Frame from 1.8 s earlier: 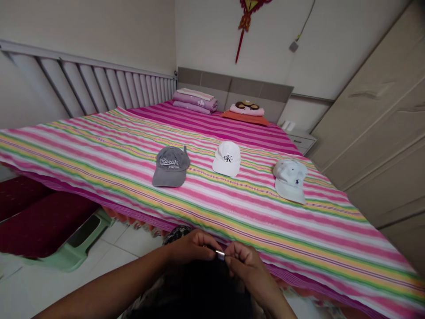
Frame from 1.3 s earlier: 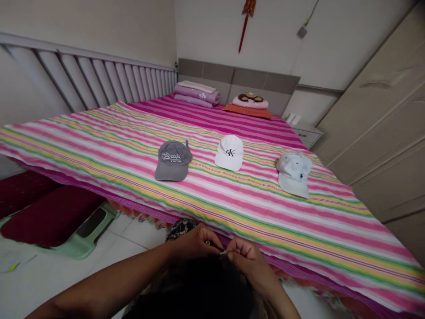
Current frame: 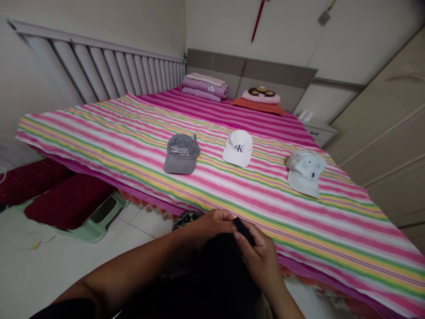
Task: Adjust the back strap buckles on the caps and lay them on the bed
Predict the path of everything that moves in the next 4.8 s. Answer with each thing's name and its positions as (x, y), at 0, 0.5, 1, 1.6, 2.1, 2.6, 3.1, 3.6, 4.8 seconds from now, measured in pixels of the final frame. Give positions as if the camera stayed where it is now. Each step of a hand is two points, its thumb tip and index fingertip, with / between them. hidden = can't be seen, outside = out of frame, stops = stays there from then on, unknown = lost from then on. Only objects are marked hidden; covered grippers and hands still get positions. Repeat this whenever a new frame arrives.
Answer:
left hand: (238, 228)/(234, 229) (239, 234)/(239, 222) (244, 236)/(244, 228) (240, 222)/(236, 223) (237, 224)/(235, 219) (237, 232)/(238, 220) (236, 224)/(235, 214) stops
right hand: (235, 232)/(232, 218) (245, 220)/(239, 218) (244, 223)/(241, 217) (239, 224)/(239, 228) (235, 222)/(232, 222) (237, 220)/(239, 226) (243, 218)/(241, 227) (247, 219)/(249, 232) (244, 220)/(248, 229)

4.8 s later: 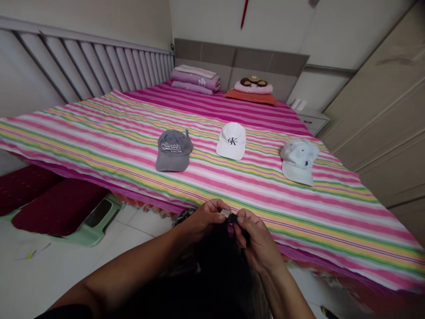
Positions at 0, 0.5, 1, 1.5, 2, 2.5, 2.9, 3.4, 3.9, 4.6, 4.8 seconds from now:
black baseball cap: (223, 257) (225, 259) (223, 260) (223, 258) (223, 251) (223, 251) (223, 252) (224, 263) (229, 280) (226, 285) (225, 283)
left hand: (226, 218)/(227, 211) (228, 220)/(229, 213) (229, 222)/(231, 213) (228, 222)/(230, 212) (226, 217)/(228, 209) (225, 218)/(227, 209) (227, 218)/(228, 209) (240, 233)/(250, 214) (245, 239)/(250, 226) (230, 234)/(236, 223) (227, 232)/(232, 220)
right hand: (237, 214)/(241, 223) (238, 217)/(242, 225) (237, 217)/(242, 225) (236, 215)/(240, 224) (233, 213)/(237, 220) (231, 212)/(235, 219) (235, 211)/(239, 219) (243, 218)/(245, 226) (254, 231)/(258, 240) (246, 233)/(249, 242) (242, 231)/(248, 239)

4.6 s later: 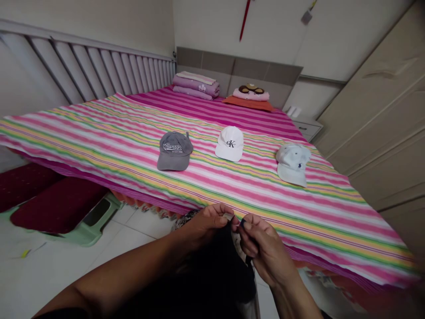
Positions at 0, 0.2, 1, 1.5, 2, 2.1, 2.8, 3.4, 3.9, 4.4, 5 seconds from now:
left hand: (229, 222)/(233, 214) (226, 221)/(230, 212) (231, 226)/(234, 214) (230, 224)/(233, 212) (231, 222)/(233, 211) (231, 223)/(232, 212) (229, 227)/(244, 221) (229, 225)/(246, 219) (232, 226)/(232, 215) stops
right hand: (242, 221)/(245, 229) (239, 220)/(244, 228) (238, 219)/(245, 227) (236, 216)/(243, 225) (237, 216)/(240, 222) (236, 216)/(240, 223) (237, 219)/(242, 228) (238, 219)/(245, 229) (238, 220)/(243, 228) (236, 219)/(242, 227) (237, 216)/(241, 225)

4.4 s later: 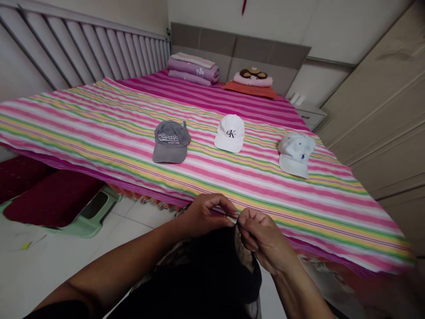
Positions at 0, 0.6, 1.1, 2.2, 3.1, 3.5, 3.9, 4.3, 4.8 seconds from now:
black baseball cap: (228, 264) (228, 265) (229, 264) (229, 270) (228, 259) (229, 257) (227, 253) (227, 247) (227, 246)
left hand: (234, 226)/(234, 213) (232, 223)/(232, 213) (232, 222)/(233, 211) (230, 225)/(226, 219) (229, 220)/(228, 214) (231, 218)/(231, 213) (231, 215)/(229, 210) (231, 215)/(234, 204) (226, 212)/(231, 208)
right hand: (237, 217)/(243, 224) (238, 214)/(242, 223) (237, 214)/(240, 223) (235, 219)/(238, 228) (241, 224)/(243, 233) (242, 218)/(246, 229) (239, 217)/(241, 224) (244, 213)/(244, 218) (237, 211)/(240, 217)

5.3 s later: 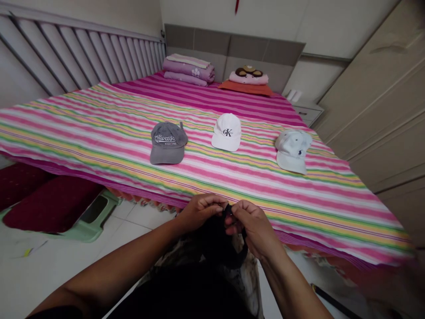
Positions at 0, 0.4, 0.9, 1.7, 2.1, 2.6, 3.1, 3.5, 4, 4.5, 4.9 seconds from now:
left hand: (222, 210)/(227, 207) (225, 210)/(230, 208) (226, 212)/(233, 210) (227, 215)/(233, 212) (227, 216)/(232, 213) (226, 215)/(231, 210) (226, 216)/(231, 211) stops
right hand: (230, 205)/(234, 213) (231, 206)/(235, 213) (232, 208)/(235, 215) (232, 210)/(236, 218) (231, 210)/(235, 218) (231, 213)/(234, 215) (232, 212)/(235, 218) (234, 216)/(236, 212) (231, 215)/(234, 222) stops

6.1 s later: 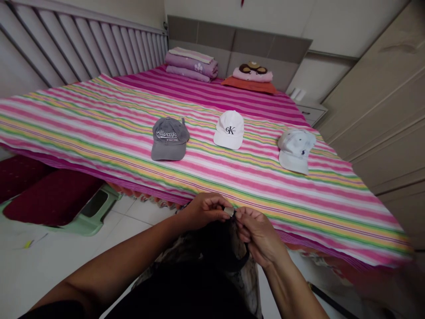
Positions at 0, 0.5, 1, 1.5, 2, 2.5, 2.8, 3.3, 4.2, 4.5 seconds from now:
left hand: (229, 217)/(231, 209) (229, 217)/(231, 210) (229, 215)/(231, 210) (229, 216)/(231, 210) (232, 216)/(233, 208) (241, 209)/(239, 206) (238, 210)/(247, 202) (237, 212)/(238, 207) (230, 213)/(231, 209) (230, 213)/(230, 208)
right hand: (234, 210)/(238, 219) (234, 211)/(238, 220) (233, 212)/(238, 219) (232, 212)/(237, 219) (236, 212)/(241, 219) (237, 212)/(239, 214) (242, 210)/(244, 213) (243, 214)/(247, 219) (236, 213)/(243, 220) (235, 212)/(242, 220)

